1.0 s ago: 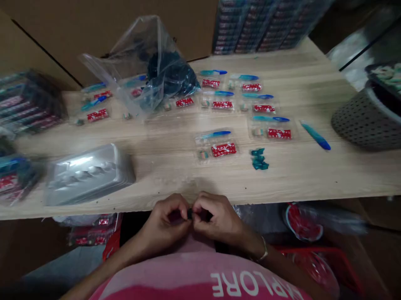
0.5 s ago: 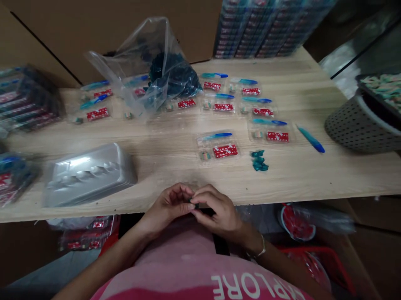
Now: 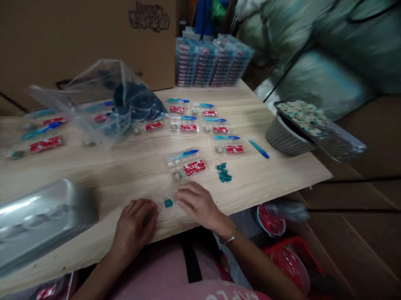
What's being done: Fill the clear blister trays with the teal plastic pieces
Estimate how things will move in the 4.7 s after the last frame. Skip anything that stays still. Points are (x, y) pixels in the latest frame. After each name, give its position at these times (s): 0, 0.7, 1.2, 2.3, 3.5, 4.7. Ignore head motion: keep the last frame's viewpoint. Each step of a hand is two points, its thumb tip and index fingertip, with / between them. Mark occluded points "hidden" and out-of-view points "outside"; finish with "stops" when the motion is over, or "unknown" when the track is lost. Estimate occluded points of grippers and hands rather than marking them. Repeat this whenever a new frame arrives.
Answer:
teal plastic piece: hidden (225, 169) (188, 213) (169, 208) stops
teal plastic piece: hidden hidden hidden hidden (168, 232) (159, 212)
left hand: (157, 211)/(159, 209) (169, 210)/(172, 206) (188, 217)/(187, 215) (164, 215)/(169, 207) (170, 232)/(167, 228) (146, 221)/(148, 224)
right hand: (182, 197)/(177, 196) (225, 169)/(219, 169) (190, 221)/(193, 217) (182, 205)/(176, 202) (177, 233)/(170, 238) (160, 215)/(154, 217)

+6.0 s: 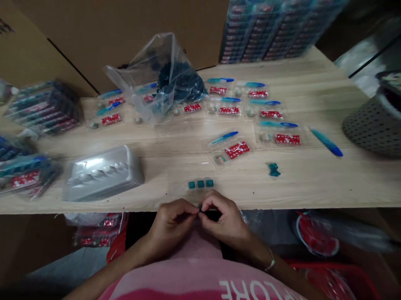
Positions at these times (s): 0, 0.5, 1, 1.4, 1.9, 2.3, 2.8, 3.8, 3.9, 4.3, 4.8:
clear blister tray: (192, 182) (192, 182) (192, 182) (192, 182) (192, 182) (192, 182) (192, 182) (192, 182) (192, 182) (192, 182) (184, 187)
teal plastic piece: (199, 209) (192, 209) (187, 203) (184, 207) (176, 198) (171, 191) (171, 191) (171, 191) (171, 191) (170, 192) (168, 194)
teal plastic piece: hidden hidden hidden hidden hidden (273, 170) (246, 182) (184, 208) (182, 210) (175, 193) (177, 190)
left hand: (195, 216)/(200, 218) (191, 210)/(193, 199) (185, 207)/(194, 198) (184, 205)/(185, 204) (167, 194)/(170, 183) (175, 188)/(177, 182) (173, 190)/(176, 186) (186, 212)/(178, 219) (183, 208)/(178, 217) (170, 196)/(173, 195) (175, 195)/(175, 189)
right hand: (204, 214)/(204, 216) (196, 212)/(191, 204) (193, 207)/(190, 201) (184, 213)/(187, 207) (171, 191)/(172, 193) (262, 165)/(255, 164) (197, 188)/(193, 186) (184, 214)/(187, 216) (183, 218)/(185, 217) (180, 193)/(177, 197) (196, 180)/(189, 182)

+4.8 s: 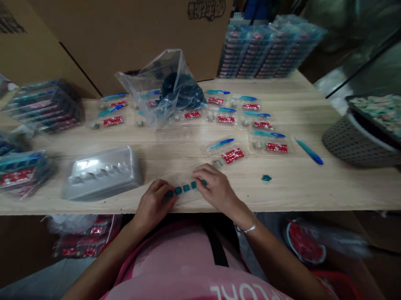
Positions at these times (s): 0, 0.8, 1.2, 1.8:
clear blister tray: (185, 188) (174, 219) (206, 186) (198, 162)
teal plastic piece: (203, 182) (192, 217) (225, 183) (212, 158)
teal plastic piece: (194, 185) (181, 217) (213, 184) (205, 160)
teal plastic piece: (186, 188) (171, 217) (203, 187) (198, 161)
teal plastic piece: (170, 194) hidden hidden (181, 165)
teal plastic piece: (178, 191) (161, 217) (191, 188) (189, 164)
blister pack with red card and blue tool: (227, 153) (203, 171) (203, 170) (198, 169)
left hand: (176, 196)/(176, 191) (155, 222)/(158, 220) (183, 196)/(191, 186) (185, 163)/(182, 155)
right hand: (197, 181)/(190, 184) (206, 189)/(200, 178) (225, 186)/(217, 180) (209, 168)/(205, 151)

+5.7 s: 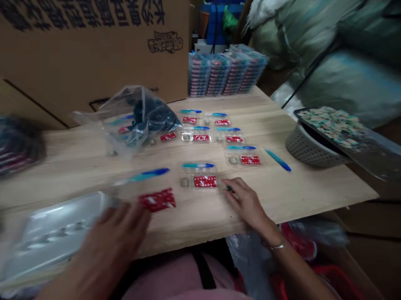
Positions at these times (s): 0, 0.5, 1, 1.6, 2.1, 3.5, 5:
clear blister tray: hidden (146, 166) (158, 159) (222, 207) (226, 197) stops
teal plastic piece: (230, 189) hidden hidden (252, 194) (227, 217) (243, 214) hidden
blister pack with red card and blue tool: (150, 193) (162, 199) (159, 174) stops
left hand: (129, 229)/(144, 221) (141, 200)/(144, 194) (142, 170)/(146, 173) (223, 234)/(225, 232) (226, 220)/(223, 216) (219, 226)/(217, 230) (144, 194)/(139, 192)
right hand: (227, 189)/(221, 182) (227, 188)/(221, 185) (226, 195)/(222, 193) (253, 192)/(249, 189) (227, 213)/(224, 210) (246, 218)/(241, 219) (216, 215)/(209, 198)

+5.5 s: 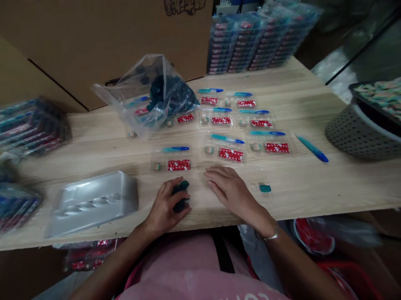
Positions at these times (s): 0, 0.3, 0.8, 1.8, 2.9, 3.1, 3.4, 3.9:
handful of teal plastic pieces: (180, 196) (177, 195) (186, 203) stops
teal plastic piece: hidden (183, 177) (191, 187) (244, 205) (255, 182) stops
teal plastic piece: hidden hidden hidden hidden hidden hidden (183, 180) (226, 213)
left hand: (187, 204)/(188, 197) (178, 206)/(178, 199) (193, 191)/(190, 182) (254, 212)/(237, 213) (244, 206)/(244, 203) (191, 189)/(197, 187) (182, 187)/(184, 184) (231, 221)/(217, 216)
right hand: (208, 181)/(200, 176) (194, 181)/(189, 185) (199, 191)/(197, 196) (246, 219)/(247, 214) (254, 184)/(248, 181) (240, 189)/(232, 187) (189, 188)/(185, 188) (227, 217)/(228, 220)

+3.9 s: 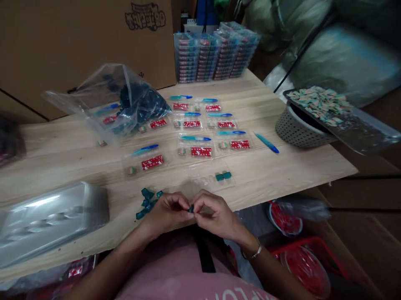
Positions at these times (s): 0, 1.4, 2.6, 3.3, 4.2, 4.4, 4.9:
teal plastic piece: (191, 208) hidden (212, 176) stops
teal plastic piece: hidden hidden (170, 197) (203, 179) (207, 178) stops
teal plastic piece: hidden hidden hidden hidden (134, 188) (149, 190) (194, 202)
left hand: (197, 216)/(186, 213) (197, 196)/(202, 188) (168, 203)/(169, 197) (190, 203)/(193, 201) (140, 190)/(138, 187) (151, 194)/(152, 188) (190, 205)/(198, 203)
right hand: (196, 213)/(196, 216) (211, 182)/(209, 184) (171, 201)/(174, 199) (204, 185)/(204, 189) (208, 180)/(207, 182) (187, 195)/(185, 199) (200, 206)/(199, 206)

